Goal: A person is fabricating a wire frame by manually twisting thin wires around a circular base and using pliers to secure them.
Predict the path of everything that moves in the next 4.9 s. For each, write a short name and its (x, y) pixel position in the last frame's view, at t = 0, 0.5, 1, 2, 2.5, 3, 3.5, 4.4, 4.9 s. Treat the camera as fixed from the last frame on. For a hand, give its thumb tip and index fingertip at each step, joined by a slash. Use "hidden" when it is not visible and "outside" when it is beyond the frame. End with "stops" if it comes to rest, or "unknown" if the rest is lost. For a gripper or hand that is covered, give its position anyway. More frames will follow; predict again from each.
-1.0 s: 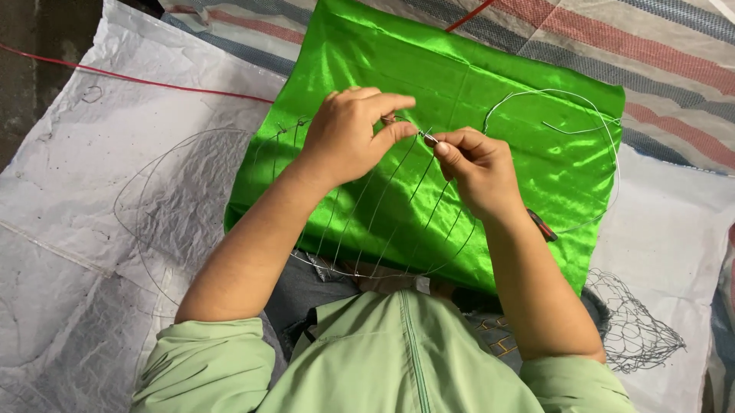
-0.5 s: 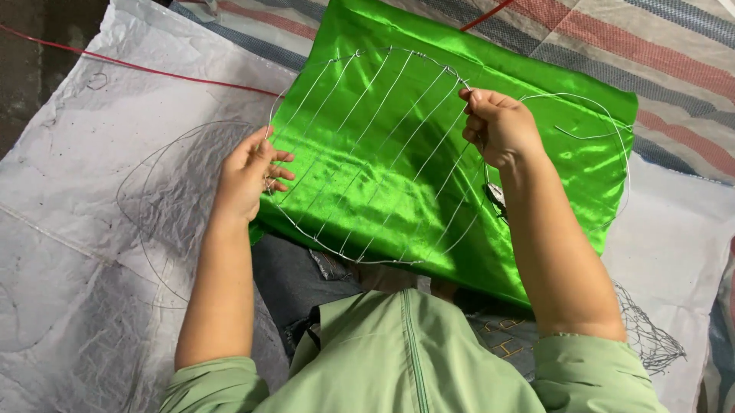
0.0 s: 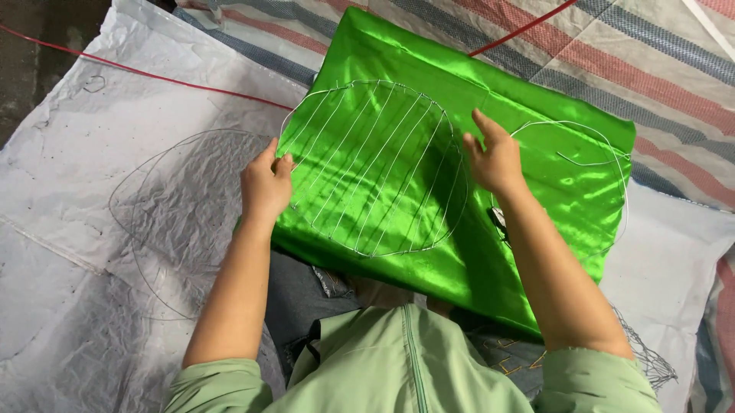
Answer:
red and black pliers: (501, 225) (501, 225) (501, 225) (501, 225) (501, 225) (501, 225) (501, 225) (501, 225) (530, 234)
left hand: (289, 159)/(277, 142) (362, 197)/(343, 157) (359, 195)/(341, 155) (360, 195)/(342, 155) (360, 196)/(342, 155) (324, 169)/(300, 135) (382, 262)/(376, 244) (387, 258)/(381, 258) (381, 258)/(382, 255)
right hand: (466, 139)/(475, 113) (388, 223)/(404, 174) (387, 219)/(403, 170) (446, 102)/(449, 92) (438, 101)/(435, 104) (462, 176)/(472, 163) (411, 254)/(411, 245) (417, 253)/(416, 246) (512, 249)/(537, 223)

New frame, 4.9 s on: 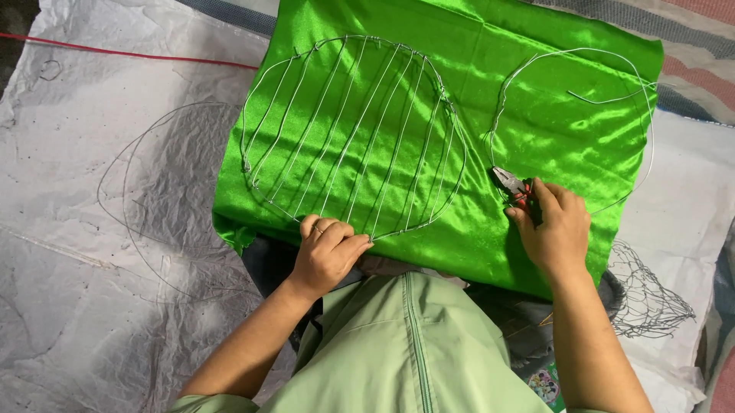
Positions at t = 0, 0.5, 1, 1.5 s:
round wire frame with parallel cross wires: (354, 138) (351, 141) (396, 178) (429, 221)
red and black pliers: (526, 200) (537, 238) (503, 287) (548, 199)
left hand: (368, 240)/(368, 237) (370, 234)/(368, 235) (444, 137)/(426, 119) (442, 145)/(452, 133)
right hand: (511, 211)/(536, 181) (550, 249)/(528, 237) (488, 312)/(474, 279) (562, 233)/(544, 192)

